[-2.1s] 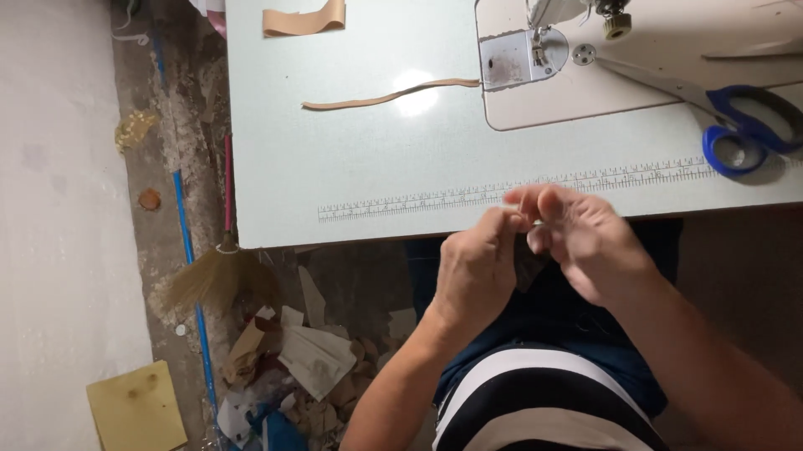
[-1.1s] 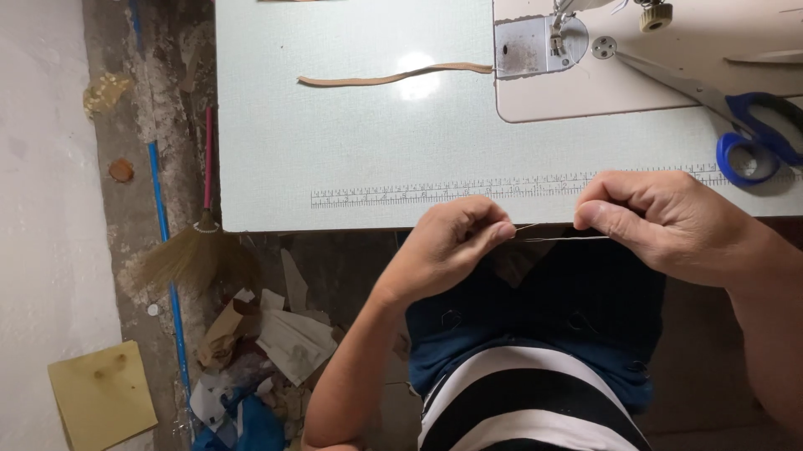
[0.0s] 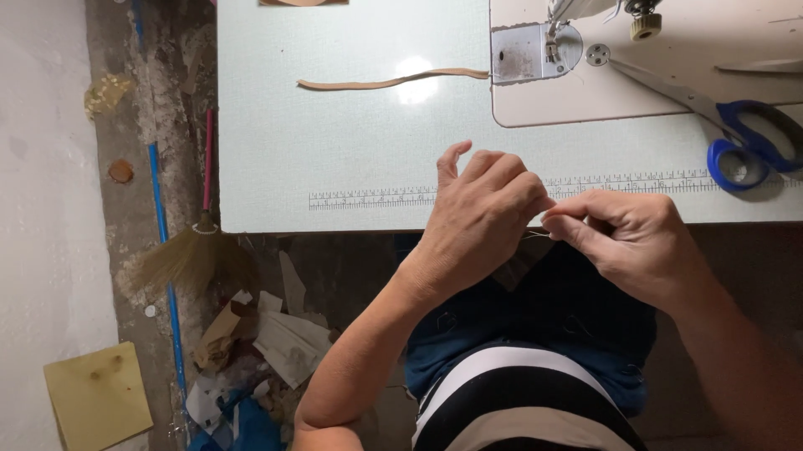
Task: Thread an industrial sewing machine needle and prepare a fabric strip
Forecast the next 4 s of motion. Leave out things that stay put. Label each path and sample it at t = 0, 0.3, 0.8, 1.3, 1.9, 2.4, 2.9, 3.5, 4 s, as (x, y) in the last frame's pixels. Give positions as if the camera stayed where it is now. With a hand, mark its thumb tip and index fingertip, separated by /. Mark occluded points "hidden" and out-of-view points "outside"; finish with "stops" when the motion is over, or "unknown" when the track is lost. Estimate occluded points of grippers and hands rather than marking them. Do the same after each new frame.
hand needle with pale thread: (540, 232) (555, 239) (556, 239) (547, 238) (540, 234) (540, 253) (544, 237) (534, 229) (538, 233)
left hand: (542, 203)/(533, 206) (525, 219)/(531, 215) (539, 229)/(542, 231) (523, 220)/(521, 213) (499, 225)/(496, 222) (474, 195)/(470, 209) (524, 231)/(532, 219) (514, 211)/(521, 224) (524, 225)/(526, 234)
right hand: (555, 221)/(547, 220) (556, 206)/(547, 229) (559, 221)/(553, 225) (557, 212)/(554, 224) (554, 213)/(552, 222) (571, 223)/(567, 239) (554, 215)/(548, 227) (554, 234)/(559, 201) (536, 220)/(536, 220)

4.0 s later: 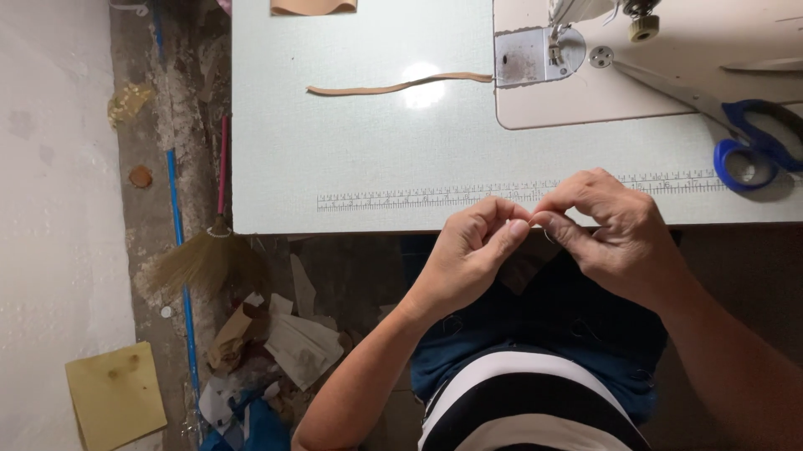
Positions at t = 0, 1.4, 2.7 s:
large blue-handled scissors: (718, 109) (721, 113) (550, 247)
hand needle with pale thread: (541, 231) (518, 193) (516, 187)
left hand: (526, 223)/(528, 232) (513, 184)/(512, 194) (514, 181)/(513, 194)
right hand: (538, 218)/(538, 218) (740, 176)/(762, 132) (559, 297)/(563, 300)

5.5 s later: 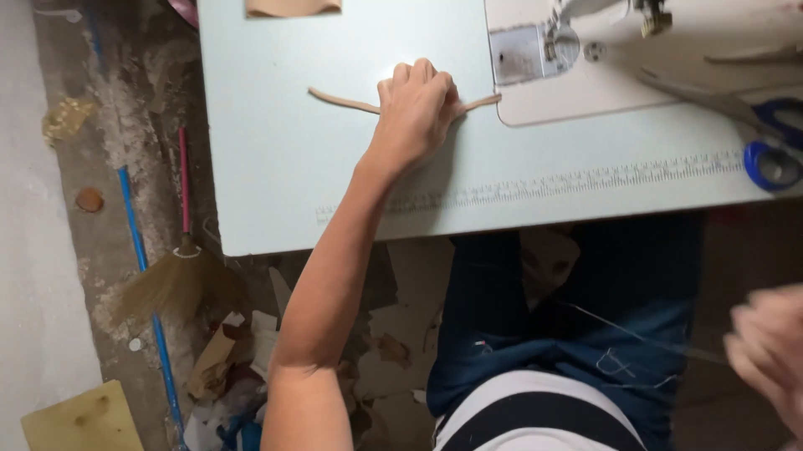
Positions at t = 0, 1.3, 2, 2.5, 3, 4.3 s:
long narrow tan fabric strip: (374, 109) (427, 267) (417, 239) (418, 232) stops
hand needle with pale thread: hidden (525, 268) (501, 247) (508, 245) stops
left hand: (456, 107)/(448, 112) (483, 250)/(496, 250) (481, 240)/(493, 241) (494, 240)/(506, 238) stops

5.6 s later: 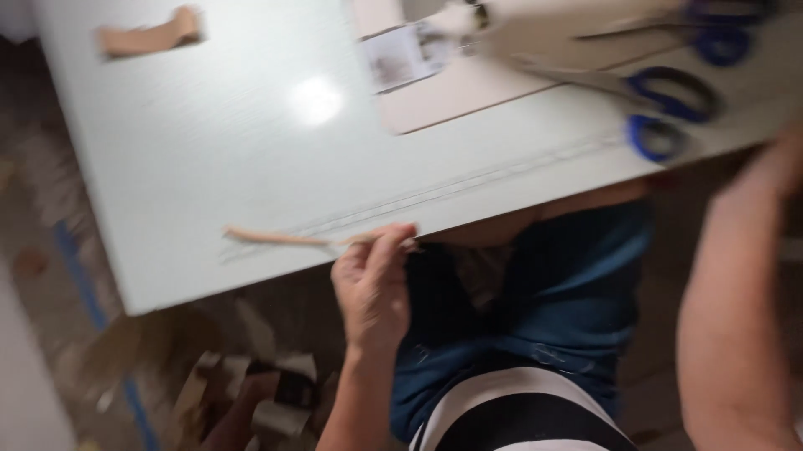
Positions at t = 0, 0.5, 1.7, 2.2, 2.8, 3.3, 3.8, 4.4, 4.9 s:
long narrow tan fabric strip: (320, 242) (305, 246) (298, 268) (284, 265) (290, 276) stops
left hand: (401, 229)/(398, 229) (387, 234)/(394, 232) (384, 276)/(396, 276) (371, 265)/(385, 263) (378, 270)/(392, 269) stops
right hand: (732, 79)/(738, 93) (466, 194)/(487, 128) unknown

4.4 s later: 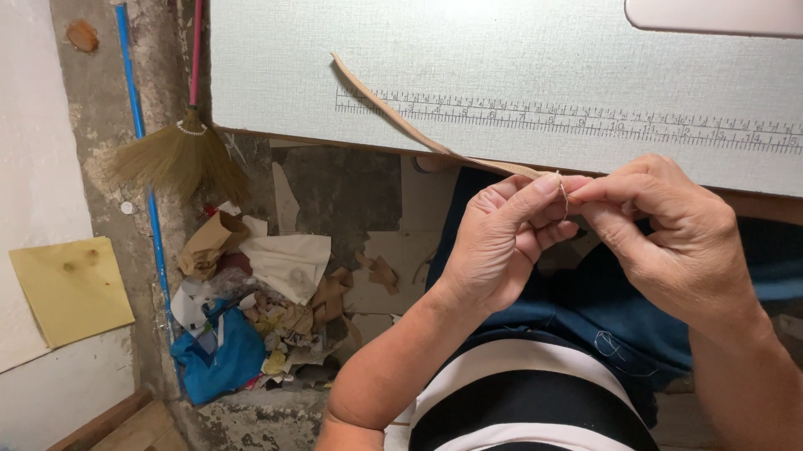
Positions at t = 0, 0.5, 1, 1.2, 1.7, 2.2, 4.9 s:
long narrow tan fabric strip: (433, 143) (433, 145) (432, 144) (433, 144) (433, 143) (433, 145) (457, 169)
hand needle with pale thread: (566, 198) (564, 198) (565, 197) (564, 198) (563, 197) (563, 197) (802, 288)
right hand: (589, 202)/(577, 198) (587, 203)/(576, 196) (586, 202)/(575, 196) (586, 202)/(574, 198) (586, 203)/(575, 196) (585, 202)/(575, 198) outside/(792, 267)

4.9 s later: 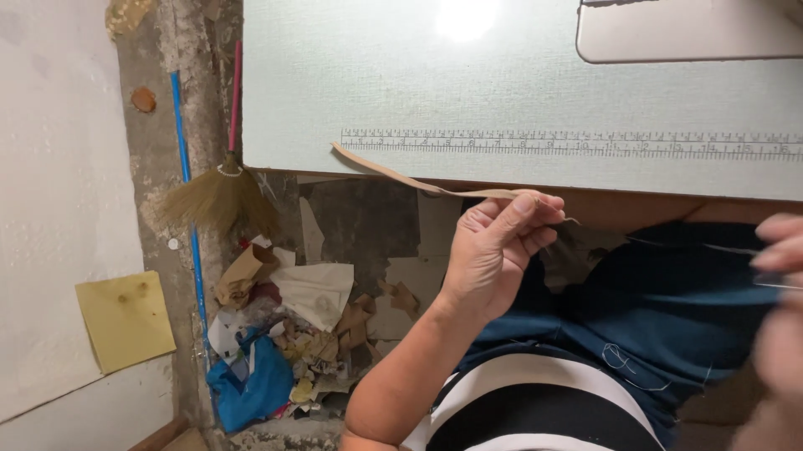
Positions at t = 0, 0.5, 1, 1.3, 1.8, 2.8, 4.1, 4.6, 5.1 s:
long narrow tan fabric strip: (437, 189) (465, 210) (521, 208) (518, 205) (515, 204) (525, 205) (527, 209) (522, 207) (520, 205)
hand needle with pale thread: (772, 283) (572, 225) (580, 222) (574, 218) (568, 219) (559, 237) (553, 240) (548, 240) (546, 245)
left hand: (531, 198)/(548, 202) (552, 217)/(568, 221) (561, 217)/(569, 224) (562, 218)/(561, 216) (559, 217)/(563, 217) (548, 217)/(543, 234) (541, 220)/(532, 238) stops
right hand: (793, 272)/(762, 264) (592, 224)/(595, 227) (598, 224)/(604, 222) (583, 223)/(590, 221) (577, 218)/(581, 219) (581, 224)/(578, 234) (574, 245)/(574, 225) (568, 235)/(566, 240) (562, 229)/(560, 236)

